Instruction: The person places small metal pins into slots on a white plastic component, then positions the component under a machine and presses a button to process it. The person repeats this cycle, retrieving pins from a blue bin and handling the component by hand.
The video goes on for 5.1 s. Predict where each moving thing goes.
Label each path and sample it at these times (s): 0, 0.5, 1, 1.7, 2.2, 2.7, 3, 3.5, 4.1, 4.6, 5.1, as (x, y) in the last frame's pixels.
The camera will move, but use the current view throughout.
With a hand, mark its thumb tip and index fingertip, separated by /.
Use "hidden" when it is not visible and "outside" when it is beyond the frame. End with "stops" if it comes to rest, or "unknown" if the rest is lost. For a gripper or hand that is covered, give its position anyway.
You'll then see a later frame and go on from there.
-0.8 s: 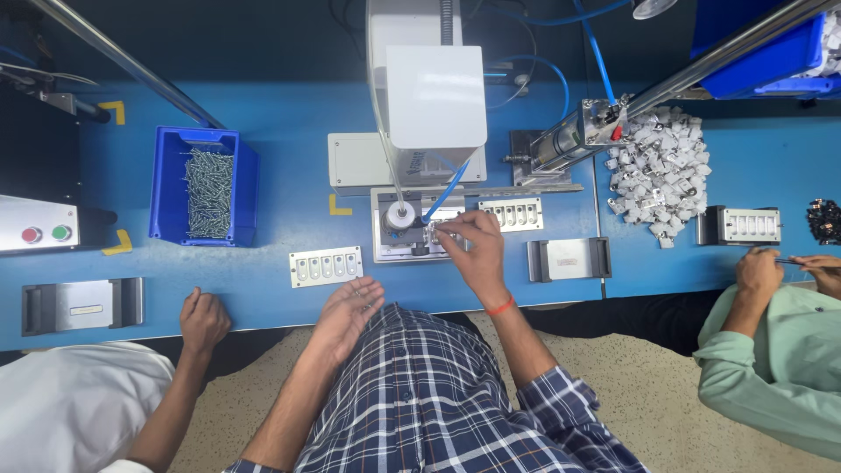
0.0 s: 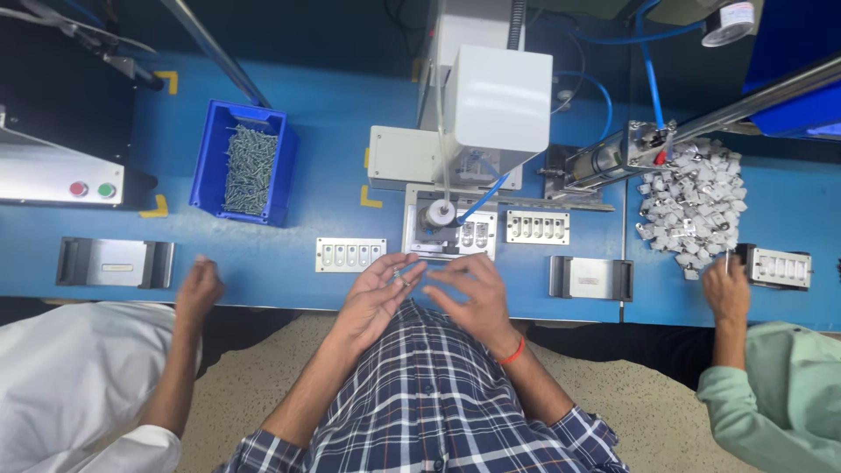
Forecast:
five-slot metal tray with parts: (459, 231) (459, 231) (459, 231) (459, 231) (459, 231) (459, 231) (459, 231) (459, 231) (379, 225) (341, 218) (222, 181)
handful of small metal pins: (396, 277) (404, 276) (392, 272) (347, 267) (343, 261) (347, 252) (330, 242) (328, 254) (328, 257) (300, 285) (253, 327)
left hand: (401, 279)/(406, 255) (406, 280)/(410, 261) (398, 281)/(394, 265) (359, 267)/(352, 253) (358, 265)/(351, 250) (357, 258)/(350, 232) (340, 244)/(343, 231) (339, 256)/(344, 240) (341, 259)/(341, 242) (310, 285)/(309, 269) (257, 321)/(255, 309)
right hand: (432, 288)/(435, 273) (417, 285)/(418, 275) (407, 278)/(407, 273) (383, 228)/(384, 219) (377, 226)/(378, 217) (355, 255)/(356, 246) (372, 230)/(371, 221) (365, 225)/(365, 216) (370, 228)/(377, 210) (358, 250)/(350, 195) (216, 209)/(209, 156)

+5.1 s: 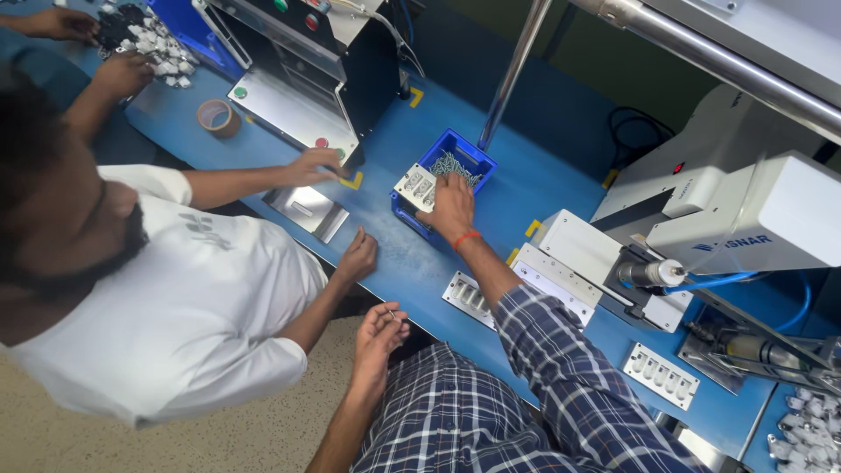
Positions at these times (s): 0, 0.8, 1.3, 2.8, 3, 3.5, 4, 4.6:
five-slot metal tray with parts: (426, 192) (306, 202) stops
five-slot metal tray: (474, 301) (565, 329) (622, 347) (667, 371) stops
five-slot metal tray: (661, 376) (661, 376) (679, 384) (729, 414) stops
handful of small metal pins: (390, 319) (454, 317) (480, 325) hidden (430, 199) (432, 205) stops
left hand: (398, 317)/(397, 305) (456, 306)/(463, 302) (483, 315)/(490, 311) (450, 185)/(445, 183) (439, 176)/(444, 182) (444, 186)/(448, 175) (445, 192)/(451, 179) (454, 192)/(457, 187)
right hand: (413, 211)/(435, 171) (516, 322)/(527, 294) (637, 364)/(623, 340) (526, 396)/(578, 359) stops

